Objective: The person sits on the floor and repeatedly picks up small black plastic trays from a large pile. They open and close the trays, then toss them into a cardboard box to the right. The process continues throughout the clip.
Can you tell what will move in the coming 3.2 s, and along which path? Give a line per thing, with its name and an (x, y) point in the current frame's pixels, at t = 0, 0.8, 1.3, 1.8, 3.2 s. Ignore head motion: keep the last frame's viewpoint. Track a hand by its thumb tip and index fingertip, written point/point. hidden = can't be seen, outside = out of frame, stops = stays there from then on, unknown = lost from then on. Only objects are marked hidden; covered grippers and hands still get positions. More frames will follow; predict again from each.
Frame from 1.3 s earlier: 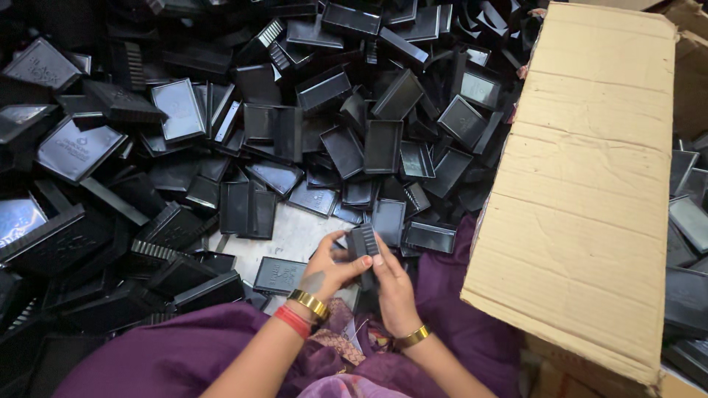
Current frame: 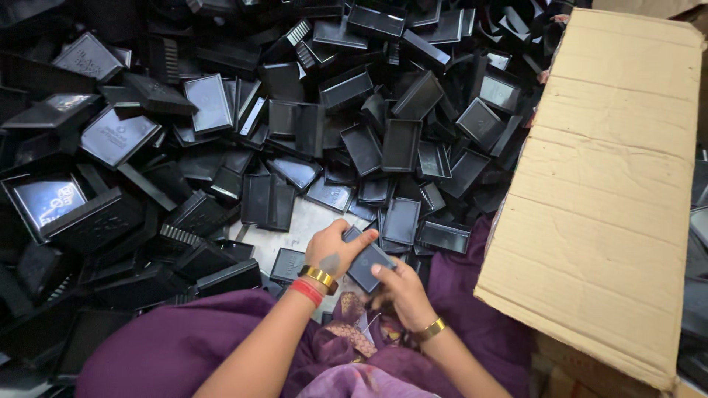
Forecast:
black plastic tray case with ribbed edge: (368, 263) (410, 257) (408, 254) (402, 247) (365, 263)
small black plastic tray: hidden (358, 260) (348, 247) (313, 227) hidden
left hand: (368, 231)/(347, 237) (358, 259)/(363, 257) (343, 231)/(335, 234) (338, 251)/(330, 229) (352, 233)/(332, 224)
right hand: (375, 269)/(368, 264) (411, 249)/(410, 235) (418, 245)/(408, 246) (409, 244)/(399, 238) (368, 275)/(373, 264)

